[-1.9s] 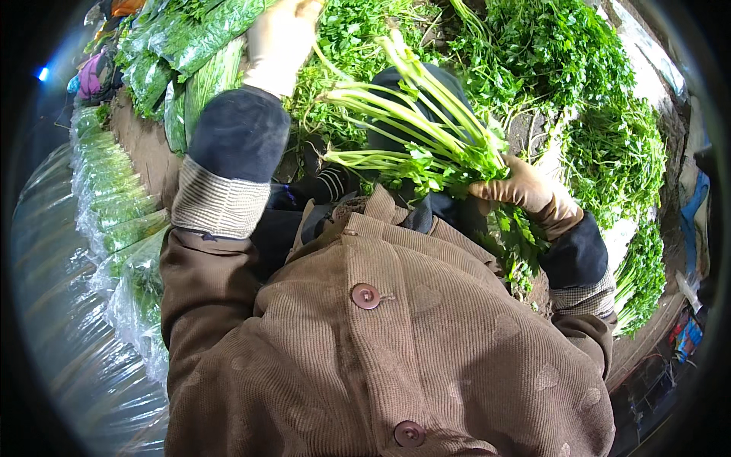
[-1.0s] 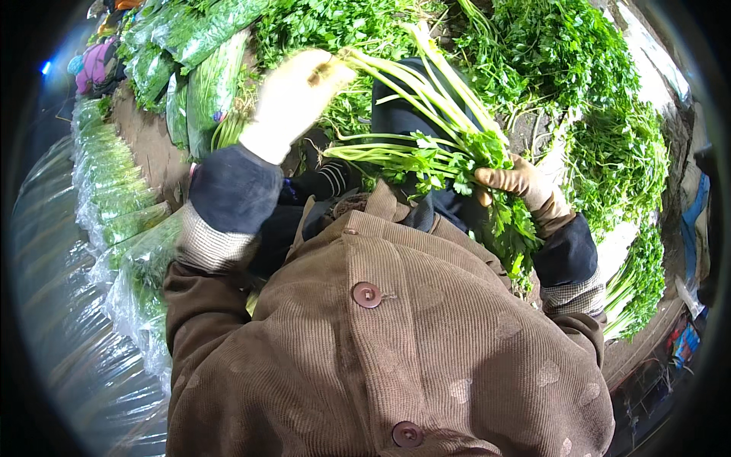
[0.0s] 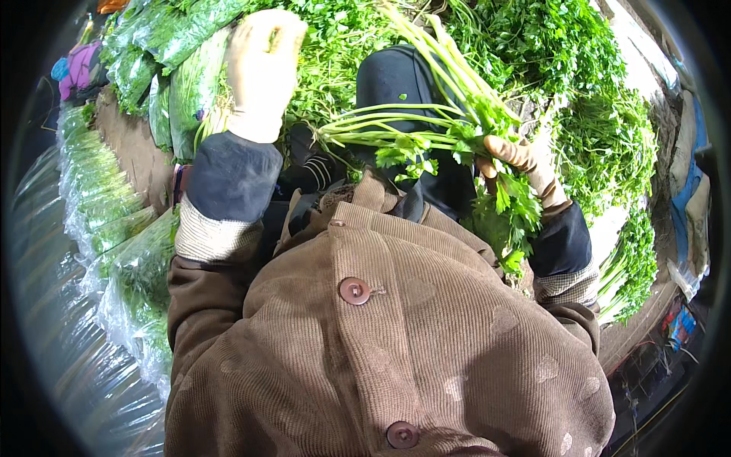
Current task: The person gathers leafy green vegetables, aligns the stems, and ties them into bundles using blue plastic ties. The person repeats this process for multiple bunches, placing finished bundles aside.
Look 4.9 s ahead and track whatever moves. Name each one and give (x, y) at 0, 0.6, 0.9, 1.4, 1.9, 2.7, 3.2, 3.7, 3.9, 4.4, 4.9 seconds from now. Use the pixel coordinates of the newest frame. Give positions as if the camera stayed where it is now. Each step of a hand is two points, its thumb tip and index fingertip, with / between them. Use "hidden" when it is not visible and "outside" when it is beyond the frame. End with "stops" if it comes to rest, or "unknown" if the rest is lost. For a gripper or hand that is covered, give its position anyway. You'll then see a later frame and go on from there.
bunch of leafy celery: (477, 128) (479, 125) (476, 121) (480, 120) (475, 117) (459, 97) (310, 69) (250, 111) (258, 117) (311, 11) (157, 117)
left hand: (312, 28)/(305, 23) (247, 25)/(253, 26) (320, 96)/(299, 73) (258, 55)/(257, 54) (406, 108)/(391, 86) (221, 78)/(223, 77) (221, 67)/(289, 33) (184, 68)/(215, 31) (150, 73)/(187, 34) (234, 47)/(242, 28) (119, 93)/(130, 71)
right hand: (488, 140)/(471, 145) (493, 134)/(478, 136) (494, 130)/(479, 131) (495, 127)/(487, 135) (487, 127)/(479, 136) (460, 100)/(461, 114) (316, 117)/(319, 99) (260, 159)/(272, 100) (286, 163)/(297, 164) (271, 26)/(289, 15) (157, 123)/(144, 72)

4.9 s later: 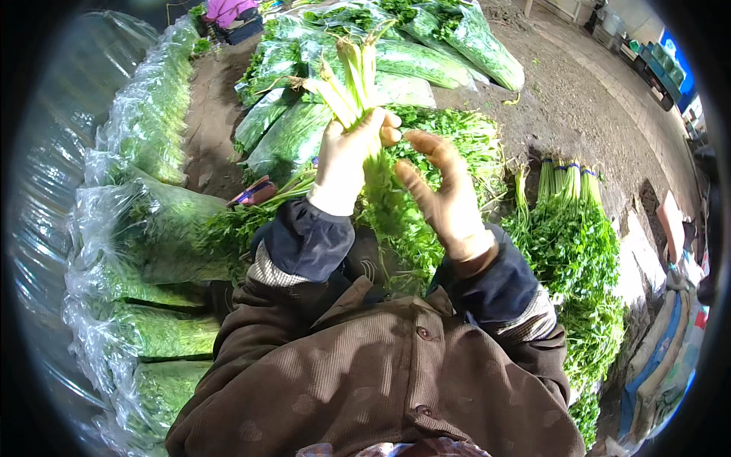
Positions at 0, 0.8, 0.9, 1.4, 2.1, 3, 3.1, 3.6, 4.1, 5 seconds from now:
bunch of leafy celery: (375, 154) (421, 198) (427, 204) (432, 210) (436, 214) (443, 208) (445, 199) (456, 166) (471, 171) (413, 108)
left hand: (376, 111)/(383, 104) (399, 146)/(406, 143) (386, 137)/(399, 137) (412, 159)/(419, 165) (419, 173)/(409, 172) (428, 217)/(422, 213) (407, 224)/(401, 220) (451, 199)/(452, 174) (405, 189)/(407, 176) (420, 120)/(381, 78)
right hand: (397, 167)/(414, 130) (478, 113)/(460, 105) (491, 116)/(478, 111) (465, 130)/(439, 122) (454, 144)/(442, 137) (497, 134)/(480, 124) (520, 124)/(506, 120) (513, 113)/(500, 110) (559, 116)/(547, 105) (420, 79)/(429, 61)

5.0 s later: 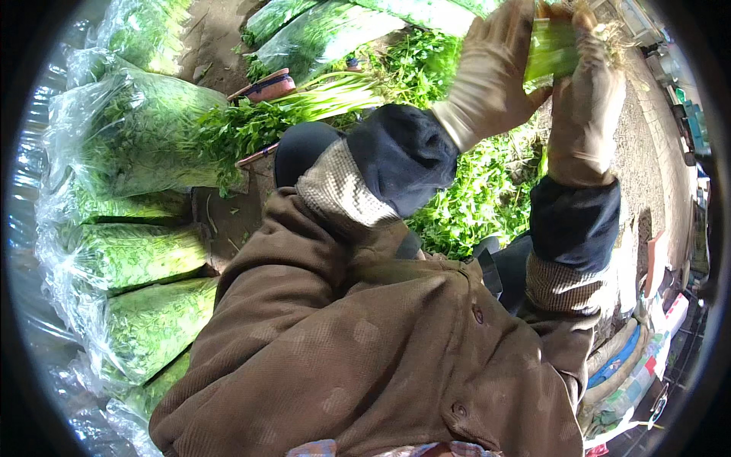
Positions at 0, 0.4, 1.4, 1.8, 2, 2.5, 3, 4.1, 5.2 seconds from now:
bunch of leafy celery: (537, 55) (323, 56) (324, 97) (305, 89) (302, 91) (299, 92) (316, 103) (303, 109) hidden
left hand: (532, 69)/(519, 7) (307, 63)/(318, 40) (306, 120)/(310, 96) (357, 127)/(349, 85) (350, 124)/(350, 86) (349, 111)/(349, 90) (299, 135)/(295, 111) (313, 118)/(314, 75) (504, 63)/(504, 52)
right hand: (562, 33)/(571, 21) (398, 24)/(384, 25) (359, 84)/(359, 81) (357, 89)/(360, 84) (357, 79)/(359, 80) (359, 120)/(362, 87) (369, 106)/(361, 87) (478, 166)/(486, 164) (495, 153)/(488, 153)

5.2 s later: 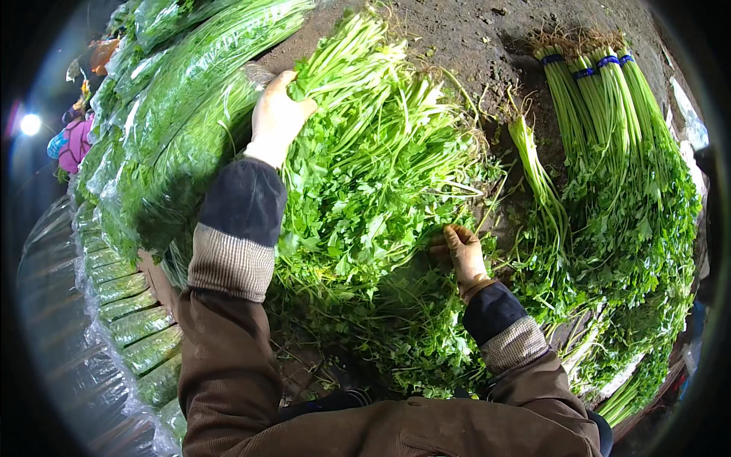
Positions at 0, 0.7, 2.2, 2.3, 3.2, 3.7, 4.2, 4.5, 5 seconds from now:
bunch of leafy celery: (394, 177) (431, 193) (433, 228) (433, 231) (436, 307) (465, 445) outside (350, 441) (446, 356)
left hand: (313, 101)/(297, 80) (425, 221)/(428, 190) (438, 195)/(439, 178) (435, 196)/(439, 179) (460, 296)/(477, 254) outside/(426, 399) outside outside (395, 385)/(396, 370)
right hand: (447, 225)/(440, 225) (485, 195)/(462, 186) (468, 199)/(453, 188) (469, 200)/(454, 188) (413, 329)/(408, 288) unknown

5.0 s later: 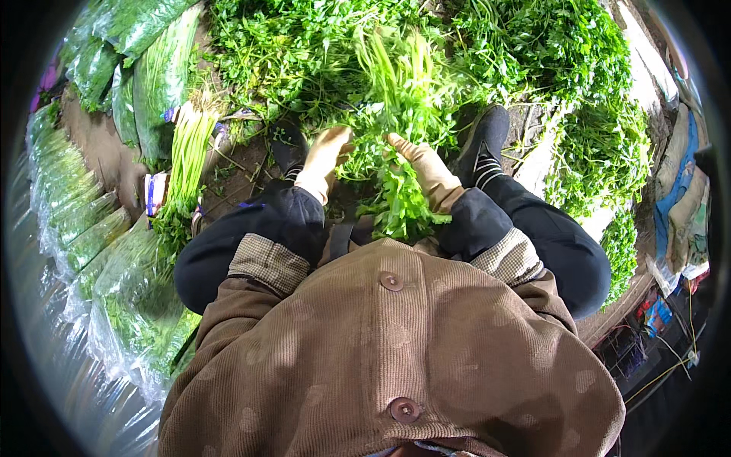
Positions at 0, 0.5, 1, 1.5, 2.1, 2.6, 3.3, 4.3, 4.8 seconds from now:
bunch of leafy celery: (400, 126) (409, 129) (402, 136) (405, 133) (415, 137) (405, 135) (416, 136) (402, 137) (411, 135)
left hand: (348, 131)/(348, 128) (381, 106)/(391, 114) (272, 28)/(272, 16) (384, 82)/(384, 79) (415, 117)/(409, 96) (352, 42)/(346, 51) (408, 112)/(405, 112) (286, 21)/(288, 23) (399, 130)/(398, 123)
right hand: (394, 140)/(383, 149) (398, 146)/(391, 155) (400, 173)/(407, 165) (418, 176)/(431, 164) (430, 175)/(436, 159) (424, 179)/(431, 162) (417, 173)/(433, 160) (419, 181)/(427, 165) (416, 174)/(429, 161)

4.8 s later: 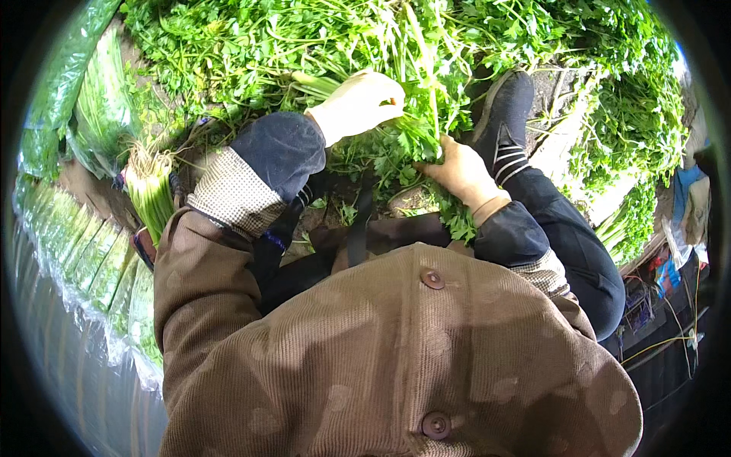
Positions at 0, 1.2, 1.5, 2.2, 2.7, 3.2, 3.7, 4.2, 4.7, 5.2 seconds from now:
bunch of leafy celery: (411, 117) (404, 111) (408, 106) (407, 104) (405, 103) (407, 107) (408, 108) (406, 107) (401, 102) (405, 107)
left hand: (394, 116)/(393, 105) (175, 4)/outside (216, 1)/outside (314, 42)/(322, 47) (234, 21)/(236, 19) (355, 68)/(343, 53) (311, 8)/(319, 6) (349, 73)/(333, 57) (295, 21)/(292, 31) outside
right hand: (421, 166)/(436, 142) (428, 158)/(412, 141) (417, 142)/(417, 155) (422, 144)/(416, 155) (419, 144)/(412, 156) (414, 145)/(410, 155) (412, 148)/(407, 161) (412, 144)/(410, 158) (410, 151)/(406, 154) (413, 155)/(408, 144)

